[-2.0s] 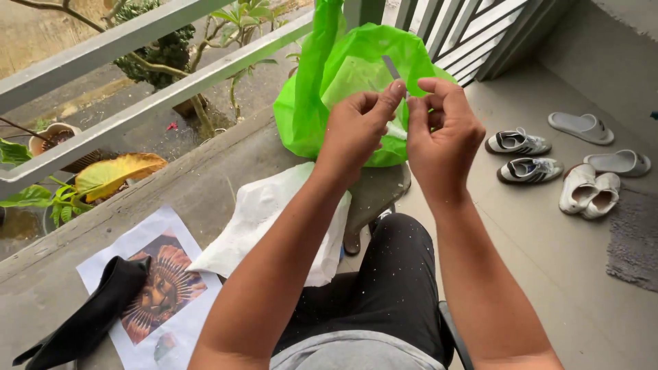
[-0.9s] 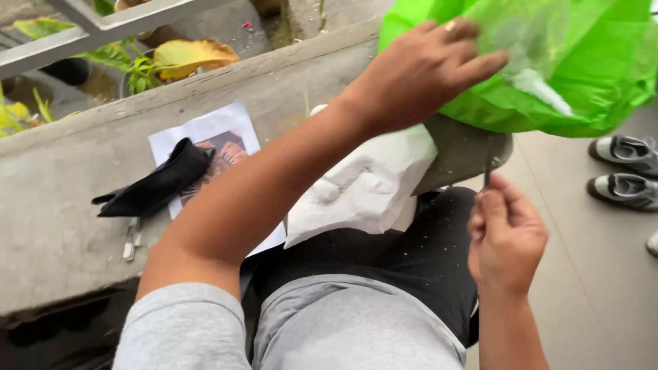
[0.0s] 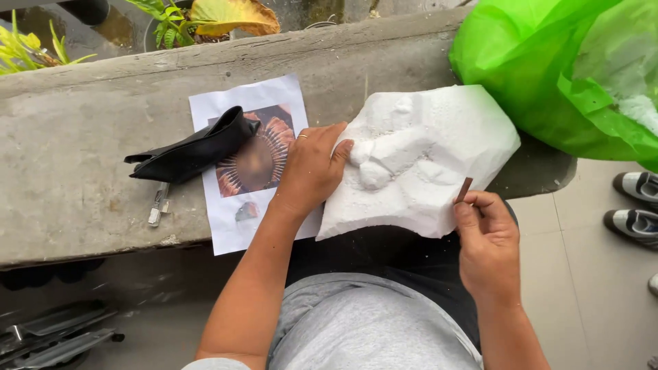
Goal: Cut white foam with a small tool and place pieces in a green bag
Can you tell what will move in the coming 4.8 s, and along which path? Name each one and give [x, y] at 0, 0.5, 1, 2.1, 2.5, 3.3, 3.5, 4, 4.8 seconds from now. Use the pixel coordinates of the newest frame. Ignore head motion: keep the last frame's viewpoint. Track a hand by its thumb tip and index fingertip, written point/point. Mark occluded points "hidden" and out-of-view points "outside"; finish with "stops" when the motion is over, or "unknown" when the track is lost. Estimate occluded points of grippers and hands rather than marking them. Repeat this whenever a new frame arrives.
white carved foam mask: [413, 159] [405, 134] [343, 122] [369, 107] [376, 134] [419, 168] [422, 170] [438, 161] [445, 160]
small thin cutter blade: [464, 191] [500, 131] [476, 119] [482, 128] [493, 139] [504, 183] [503, 195] [494, 212] [484, 204]
left hand: [350, 141]/[345, 125] [323, 133]/[318, 115] [297, 154]/[294, 133] [323, 132]/[319, 116] [330, 151]/[328, 133] [382, 178]/[371, 140] [386, 183]/[361, 141] [445, 194]/[444, 169] [486, 210]/[480, 196]
right hand: [465, 202]/[466, 202] [491, 151]/[492, 151] [470, 142]/[473, 137] [480, 148]/[477, 144] [492, 158]/[490, 153] [504, 202]/[503, 195] [504, 215]/[501, 206] [498, 229]/[501, 216] [488, 223]/[491, 216]

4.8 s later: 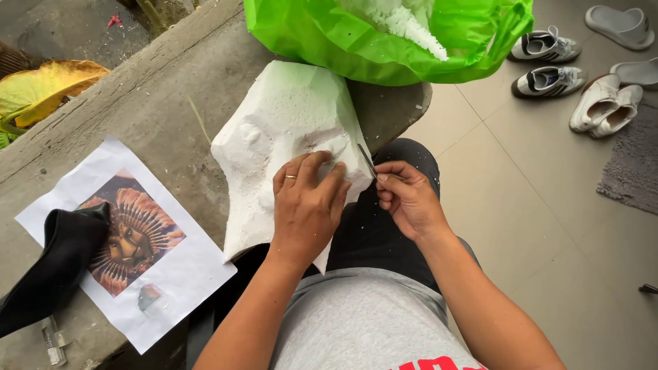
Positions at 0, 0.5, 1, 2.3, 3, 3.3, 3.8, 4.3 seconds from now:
left hand: [350, 180]/[342, 167] [350, 179]/[343, 168] [350, 181]/[345, 169] [351, 181]/[345, 169] [350, 180]/[343, 167] [350, 182]/[329, 154] stops

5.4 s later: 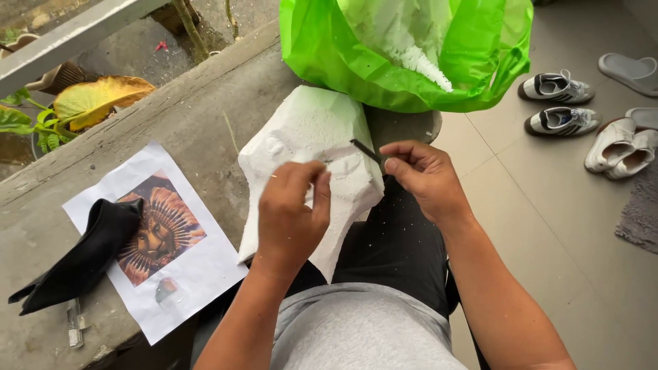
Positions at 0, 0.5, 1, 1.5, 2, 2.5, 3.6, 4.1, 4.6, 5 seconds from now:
white carved foam mask: [308, 164] [308, 164] [308, 164] [308, 164] [307, 178] [305, 181] [289, 162] [234, 162] [278, 158] [266, 164]
small thin cutter blade: [367, 152] [388, 162] [397, 157] [371, 161] [373, 135] [357, 132] [349, 113] [339, 194] [375, 192] [357, 193]
left hand: [324, 171]/[323, 163] [376, 178]/[361, 179] outside [303, 86]/[303, 57] [259, 224]/[235, 200] [264, 222]/[227, 198] [379, 326]/[384, 281] [223, 217]/[219, 200] [228, 155]/[219, 134] [220, 167]/[198, 136]
right hand: [383, 163]/[381, 150] [406, 170]/[402, 164] [414, 170]/[411, 164] [389, 174]/[382, 171] [387, 144]/[382, 148] [371, 138]/[365, 143] [357, 133]/[351, 136] [350, 197]/[344, 200] [385, 203]/[381, 201] [369, 205]/[365, 201]

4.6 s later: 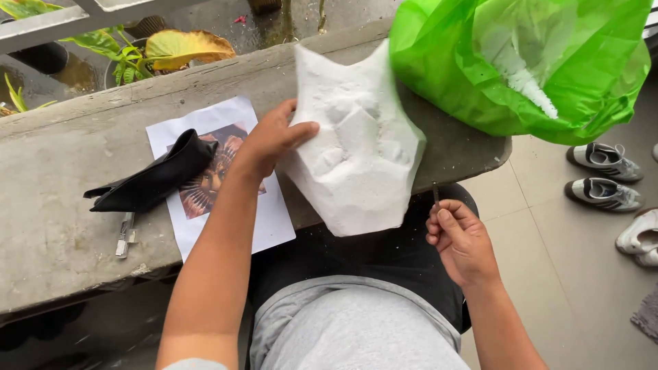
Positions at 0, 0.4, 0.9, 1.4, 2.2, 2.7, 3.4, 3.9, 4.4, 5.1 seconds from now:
white carved foam mask: [355, 139] [336, 143] [344, 140] stops
small thin cutter blade: [436, 195] [417, 192] [380, 177] [374, 173] [378, 179] [372, 181] [369, 191] [375, 207] [368, 211] [362, 219]
left hand: [319, 121]/[309, 102] [300, 133]/[285, 100] [327, 140]/[321, 118] [323, 144]/[325, 126] [330, 146]/[320, 112] stops
right hand: [443, 208]/[439, 206] [425, 206]/[422, 202] [394, 190]/[395, 185] [389, 188]/[388, 182] [393, 193]/[393, 185] [392, 194]/[390, 187] [392, 201]/[389, 195] [394, 215]/[390, 208] [389, 219]/[386, 218] [383, 228]/[380, 226]

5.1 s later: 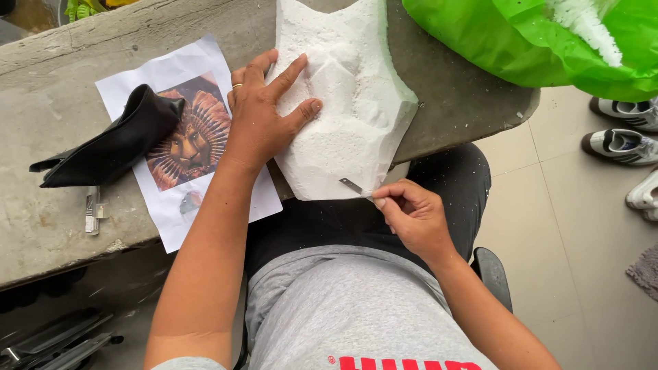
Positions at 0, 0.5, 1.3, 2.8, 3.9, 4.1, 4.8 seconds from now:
small thin cutter blade: [357, 189] [352, 189] hidden [420, 144] [440, 144] [406, 157] [390, 116]
left hand: [317, 104]/[308, 61] [315, 95]/[301, 65] [366, 168]/[368, 138] [475, 16]/outside outside outside [328, 194]/[306, 143]
right hand: [380, 200]/[377, 198] [374, 199]/[371, 196] [369, 191]/[376, 184] [435, 168]/[438, 161] [453, 168]/[456, 159] [422, 175]/[423, 165] [400, 137]/[401, 130]

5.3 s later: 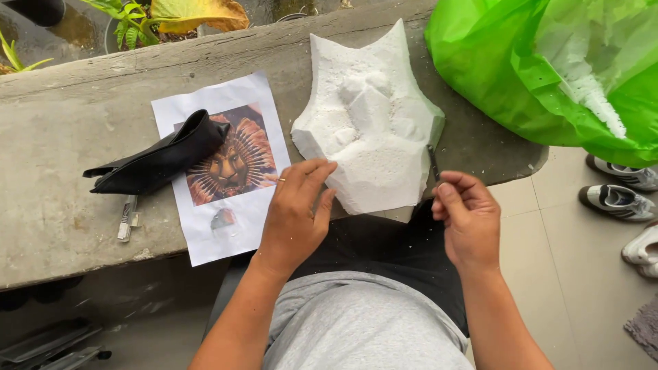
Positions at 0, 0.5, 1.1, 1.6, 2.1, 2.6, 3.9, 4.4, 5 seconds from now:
white carved foam mask: [369, 120] [377, 118] [379, 119] [380, 119] [381, 118] [380, 119] [386, 119] [384, 120] [392, 121]
small thin cutter blade: [434, 163] [416, 179] [411, 177] [410, 185] [401, 180] [399, 190] [384, 191] [380, 197] [395, 206]
left hand: [333, 190]/[335, 162] [359, 183]/[357, 157] [363, 184]/[361, 156] [365, 184]/[361, 157] [366, 185]/[363, 156] [364, 184]/[360, 156] [379, 194]/[371, 152] [385, 199]/[382, 197] [390, 198]/[391, 198]
right hand: [443, 184]/[446, 175] [427, 198]/[429, 192] [424, 199]/[424, 191] [421, 204]/[421, 196] [415, 201]/[414, 191] [409, 208]/[406, 198] [398, 211]/[394, 200] [396, 209]/[391, 207] [404, 214]/[401, 208]

